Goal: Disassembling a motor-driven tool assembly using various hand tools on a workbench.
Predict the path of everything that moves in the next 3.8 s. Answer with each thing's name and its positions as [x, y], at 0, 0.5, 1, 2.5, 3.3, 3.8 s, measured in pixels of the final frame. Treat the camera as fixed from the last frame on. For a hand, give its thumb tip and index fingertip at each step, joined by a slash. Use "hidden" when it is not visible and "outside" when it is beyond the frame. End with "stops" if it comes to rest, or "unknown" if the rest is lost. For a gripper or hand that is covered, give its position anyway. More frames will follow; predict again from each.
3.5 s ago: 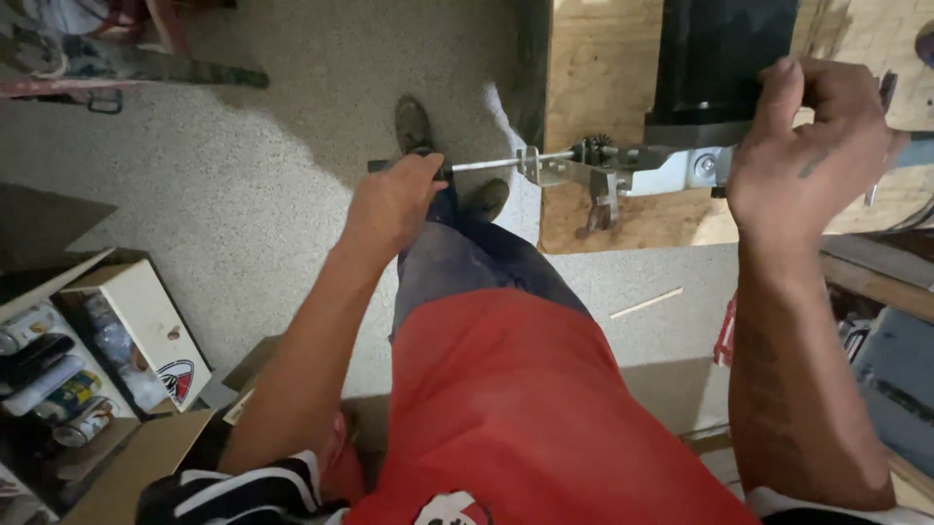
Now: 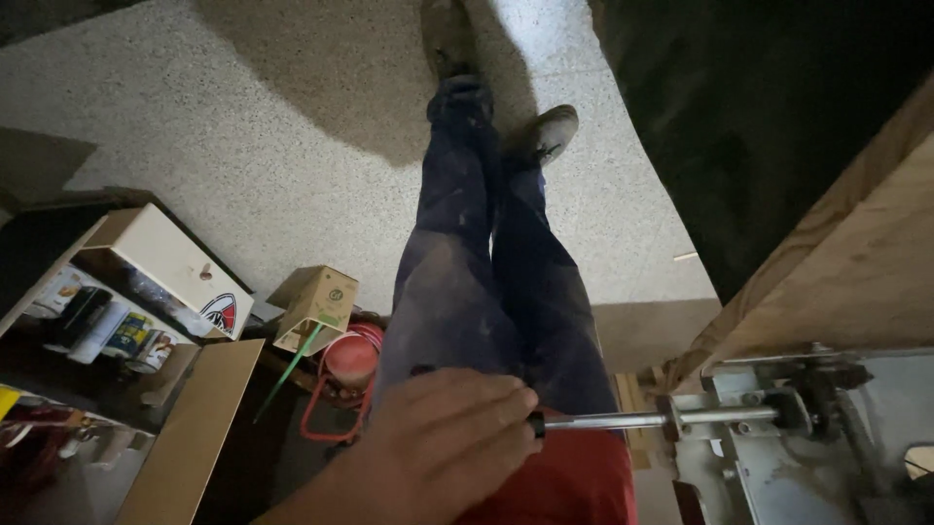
black motor on metal base plate: [839, 445] [834, 485] outside outside outside outside
black crank handle with steel shaft: [531, 423] [547, 422] [563, 423] [526, 411] [576, 523] [546, 481]
left hand: [526, 464]/[534, 440] [553, 446]/[533, 440] [569, 459]/[553, 396] [512, 442]/[477, 426] outside/[523, 511] [549, 500]/[496, 494]

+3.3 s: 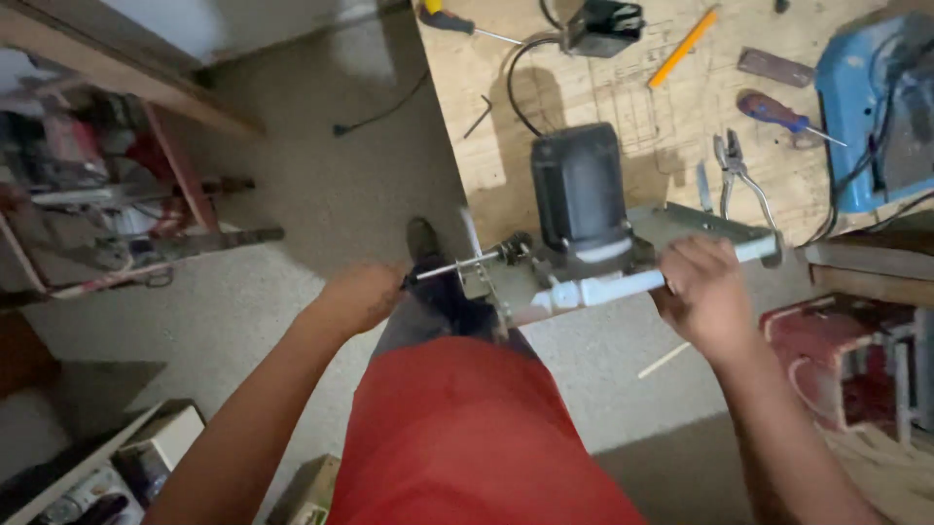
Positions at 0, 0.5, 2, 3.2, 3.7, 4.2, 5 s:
black motor on metal base plate: [598, 255] [585, 257] [505, 268] [510, 269] [507, 224] [516, 252] [515, 281]
black crank handle with steel shaft: [409, 277] [396, 266] [327, 298] [345, 294] [342, 305] [337, 302] [350, 310]
left hand: [407, 288]/[393, 291] [399, 276]/[377, 274] [336, 308]/[310, 310] [331, 292]/[328, 277] [347, 335]/[333, 333] [320, 319]/[323, 309] [356, 327]/[345, 324]
right hand: [651, 284]/[666, 282] [663, 292]/[657, 293] [584, 300]/[579, 307] [613, 231]/[641, 277] unknown

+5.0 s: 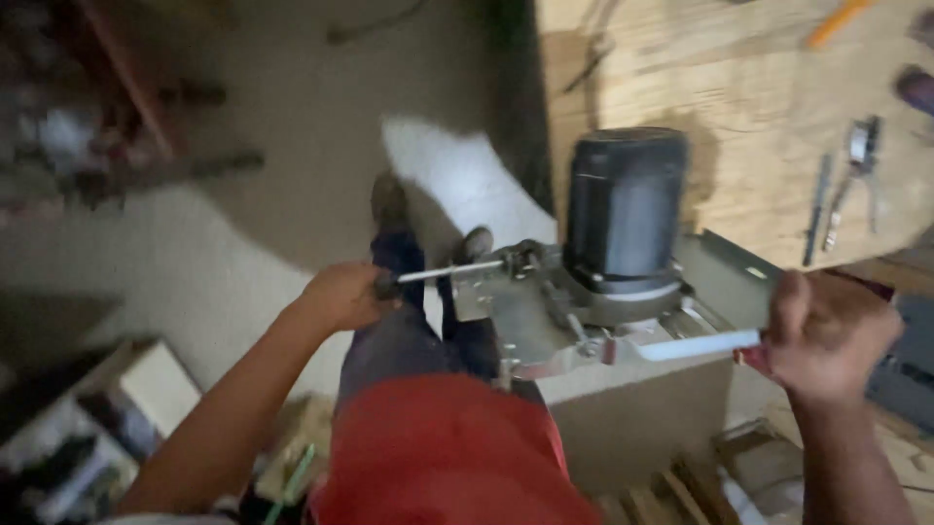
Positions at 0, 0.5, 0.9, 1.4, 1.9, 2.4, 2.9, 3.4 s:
black motor on metal base plate: [620, 284] [615, 286] [612, 295] [615, 294] [619, 312] [606, 304] [612, 285] [614, 284]
black crank handle with steel shaft: [387, 286] [372, 302] [373, 271] [375, 309] [367, 265] [375, 307] [354, 264] [371, 304]
left hand: [396, 308]/[380, 301] [355, 333]/[360, 324] [363, 270]/[360, 273] [367, 350]/[346, 352] [355, 270]/[360, 262] [385, 334]/[375, 334] [341, 278]/[342, 254] [360, 334]/[348, 336]
right hand: [787, 273]/[799, 335] [772, 279]/[792, 333] [787, 277]/[792, 334] [789, 271]/[798, 330] [769, 307]/[779, 361] [792, 294]/[793, 353] [793, 277]/[808, 339] [797, 275]/[803, 342]

